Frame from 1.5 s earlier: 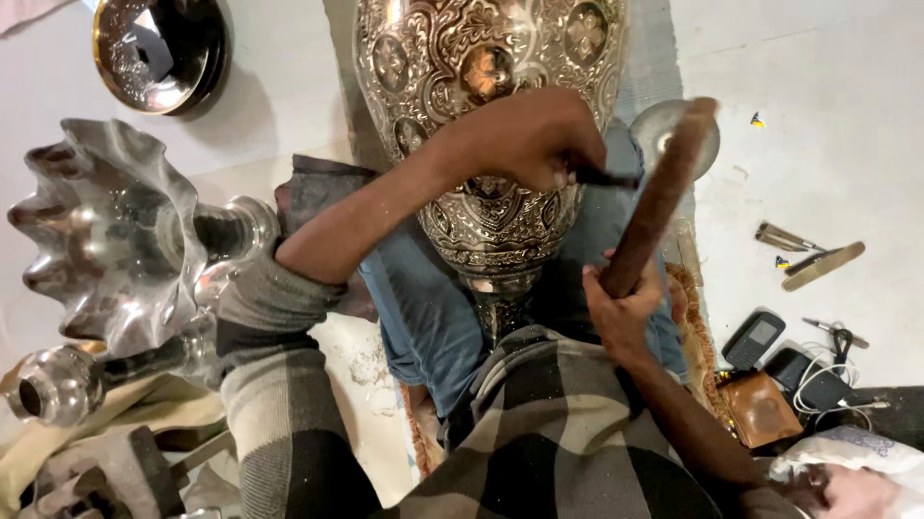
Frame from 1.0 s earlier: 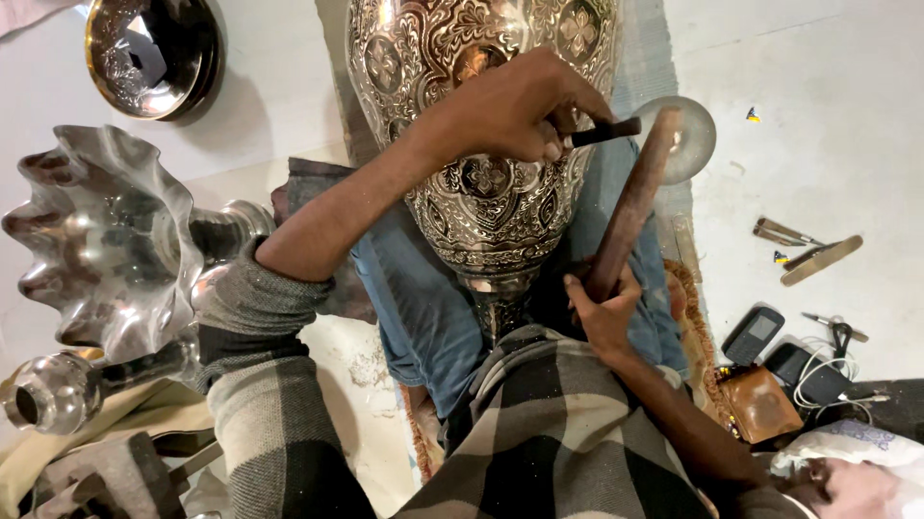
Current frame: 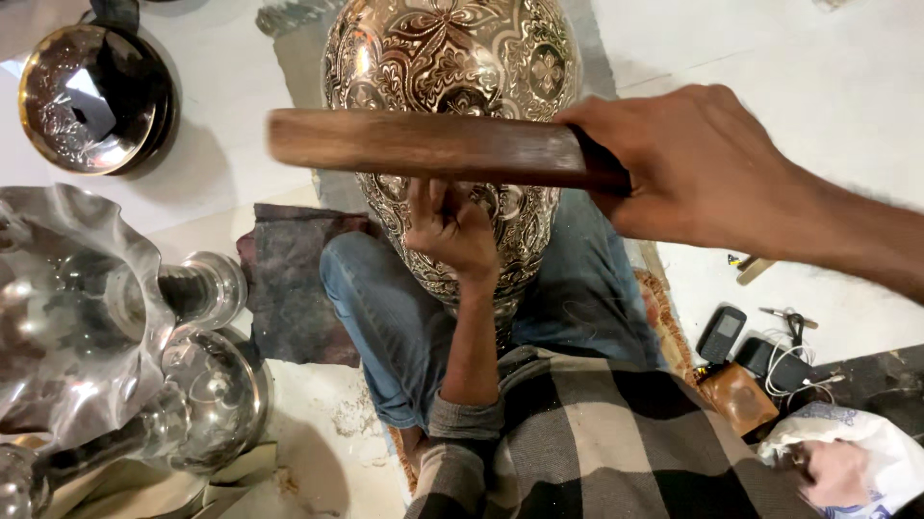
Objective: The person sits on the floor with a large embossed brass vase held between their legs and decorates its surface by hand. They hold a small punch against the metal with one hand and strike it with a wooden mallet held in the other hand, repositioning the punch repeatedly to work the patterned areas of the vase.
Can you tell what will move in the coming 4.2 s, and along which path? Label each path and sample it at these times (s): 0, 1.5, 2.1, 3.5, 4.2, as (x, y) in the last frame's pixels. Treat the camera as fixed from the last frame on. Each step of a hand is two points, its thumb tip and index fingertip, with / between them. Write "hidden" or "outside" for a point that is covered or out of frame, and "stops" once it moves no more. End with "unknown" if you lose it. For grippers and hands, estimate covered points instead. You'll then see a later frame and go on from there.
long wooden mallet stick: (448, 148) (368, 174) (384, 154) (457, 131) (608, 153)
small dark metal punch: (448, 195) (451, 210) (452, 201) (457, 188) (444, 111)
left hand: (429, 189)/(418, 163) (454, 195)/(452, 181) (455, 186)/(455, 162) (455, 176)/(463, 151) (472, 138)/(460, 107)
right hand: (623, 205)/(570, 125) (548, 170)/(532, 125) (569, 173)/(537, 112) (591, 160)/(570, 101) (574, 245)/(587, 231)

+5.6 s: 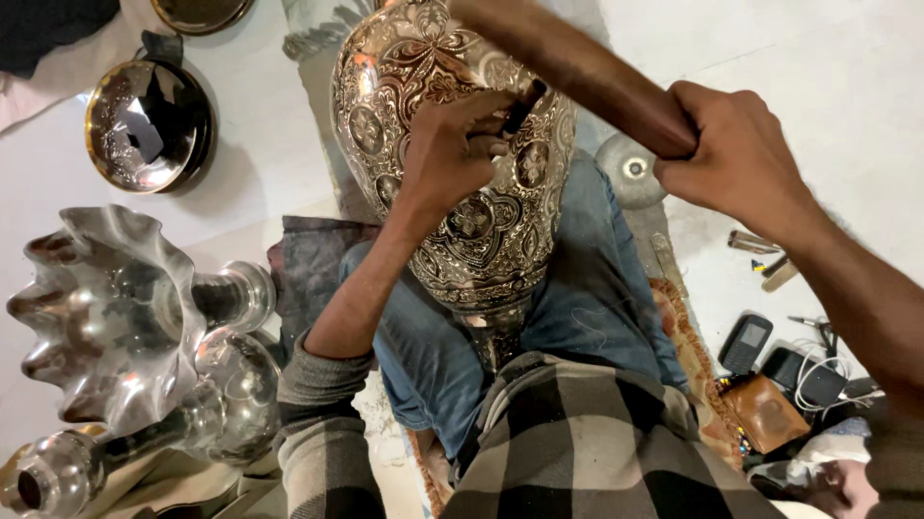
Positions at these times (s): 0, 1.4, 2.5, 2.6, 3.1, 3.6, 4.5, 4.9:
long wooden mallet stick: (580, 72) (591, 68) (593, 114) (665, 90) (603, 124) (759, 83) (598, 129) (600, 240)
small dark metal punch: (523, 108) (532, 123) (539, 147) (540, 150) (538, 156) (528, 151) (493, 106) (524, 54)
left hand: (489, 148)/(516, 89) (494, 153)/(527, 114) (495, 166)/(539, 136) (493, 168)/(540, 139) (488, 167)/(532, 150) (485, 168)/(526, 139) (490, 139)/(501, 101) (518, 103)/(517, 41)
right hand: (660, 168)/(668, 140) (635, 172)/(651, 153) (619, 212)/(635, 198) (623, 202)/(638, 186) (618, 230)/(636, 217) (634, 193)/(649, 190) (612, 228)/(620, 211) (570, 302)/(580, 288)

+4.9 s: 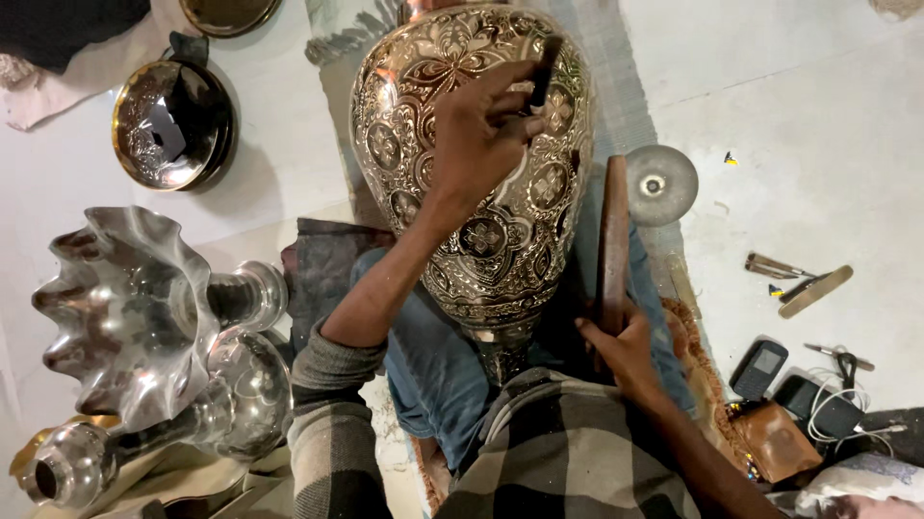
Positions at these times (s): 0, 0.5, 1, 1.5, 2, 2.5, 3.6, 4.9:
long wooden mallet stick: (614, 257) (597, 115) (469, 30) (444, 34) (474, 63) (533, 22) (585, 44) (670, 83)
small dark metal punch: (544, 72) (492, 110) (483, 106) (479, 103) (481, 116) (502, 87) (546, 95) (582, 113)
left hand: (536, 120)/(539, 59) (482, 134)/(479, 88) (480, 121)/(469, 82) (486, 125)/(474, 82) (488, 127)/(485, 80) (491, 129)/(503, 82) (521, 134)/(544, 89) (532, 140)/(569, 107)
right hand: (581, 318)/(591, 304) (634, 236)/(654, 194) (636, 145)/(632, 83) (593, 127)/(595, 59) (602, 142)/(599, 70) (607, 121)/(622, 57) (671, 155)/(680, 121) (675, 209)/(674, 168)

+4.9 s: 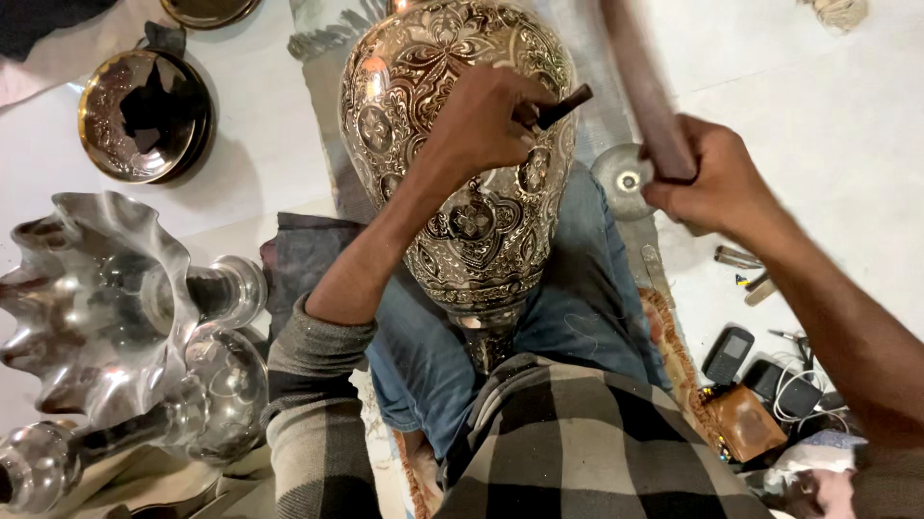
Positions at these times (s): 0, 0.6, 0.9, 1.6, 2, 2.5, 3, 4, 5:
long wooden mallet stick: (644, 79) (624, 104) (696, 87) (623, 140) (617, 199) (603, 252) (588, 238) (651, 211) (673, 179)
small dark metal punch: (563, 107) (570, 123) (571, 128) (567, 147) (568, 146) (580, 119) (576, 154) (569, 163) (569, 130)
left hand: (516, 133)/(551, 101) (521, 135)/(555, 127) (525, 137)/(560, 127) (523, 150)/(559, 145) (527, 141)/(560, 136) (541, 123)/(572, 106) (527, 145)/(564, 146) (517, 155)/(550, 156) (517, 124)/(554, 120)
right hand: (650, 198)/(648, 161) (633, 229)/(630, 194) (635, 205)/(654, 177) (597, 251)/(607, 225) (580, 289)/(595, 268) (559, 310)/(574, 298) (552, 303)/(567, 283) (562, 243)/(574, 248) (587, 249)/(601, 239)

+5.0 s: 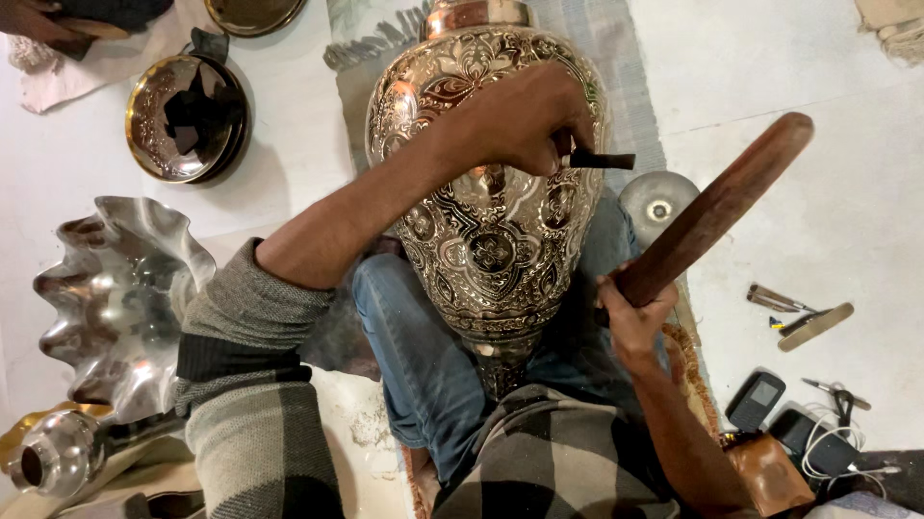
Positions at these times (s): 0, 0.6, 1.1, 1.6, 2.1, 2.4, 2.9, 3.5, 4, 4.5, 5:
large embossed brass vase: (488, 182) (488, 182) (488, 182) (488, 182) (488, 182) (488, 182) (488, 182) (491, 176) (505, 177) (506, 186) (514, 178)
long wooden mallet stick: (707, 213) (699, 188) (656, 222) (636, 255) (644, 241) (655, 231) (654, 242) (693, 121) (664, 93) (662, 94) (713, 84)
small dark metal punch: (599, 160) (595, 152) (588, 172) (589, 155) (529, 244) (494, 296) (436, 382) (381, 189) (397, 176) (397, 180) (409, 178)
left hand: (546, 151)/(585, 149) (544, 158)/(576, 151) (539, 157)/(571, 164) (575, 161)/(607, 149) outside outside (445, 393)/(404, 365) (382, 166)/(390, 170) (395, 164)/(410, 147) (383, 169)/(430, 153) (401, 161)/(430, 146)
right hand: (610, 279)/(626, 269) (621, 271)/(638, 265) (606, 290)/(624, 273) (585, 316)/(601, 305) (619, 312)/(617, 294) (622, 305)/(623, 293) (618, 294)/(624, 277) (713, 84)/(687, 44) (683, 48)/(647, 84) (702, 38)/(672, 95) (740, 63)/(706, 93)

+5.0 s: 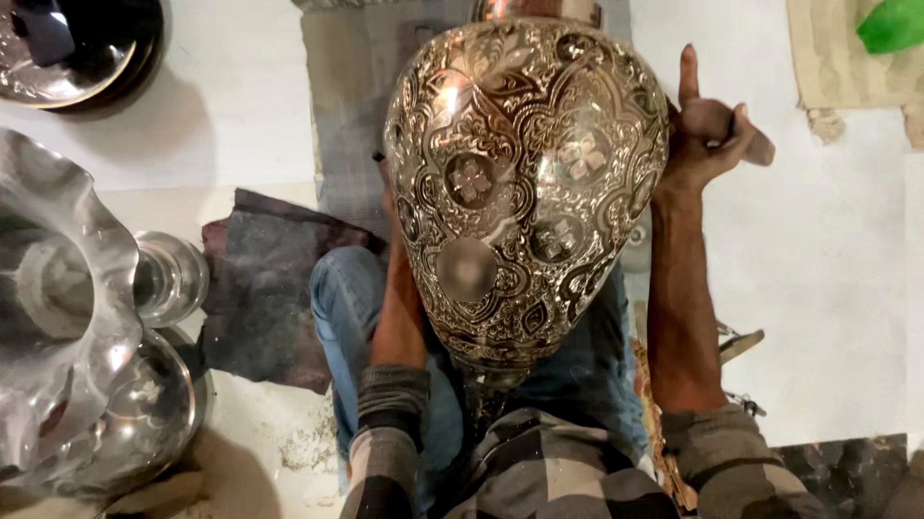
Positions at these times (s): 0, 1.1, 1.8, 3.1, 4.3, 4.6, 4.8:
long wooden mallet stick: (725, 130) (745, 121) (710, 155) (636, 276) (631, 301) stops
small dark metal punch: (380, 159) (377, 165) (361, 162) (328, 190) (348, 209) (334, 215) (332, 283)
flat tan file strip: (739, 346) (739, 346) (739, 346) (739, 346) (744, 327) (646, 211) (552, 262)
left hand: (374, 137)/(407, 127) (369, 142)/(400, 124) (346, 146)/(374, 129) (334, 163)/(350, 166) (346, 166)/(360, 179) (342, 189)/(347, 197) (344, 263)/(343, 269)
right hand: (753, 115)/(717, 136) (768, 83)/(716, 127) (747, 102)/(700, 144) (623, 319)/(633, 303) (742, 310)/(745, 321) (650, 217)/(653, 195) (593, 290)/(569, 271)

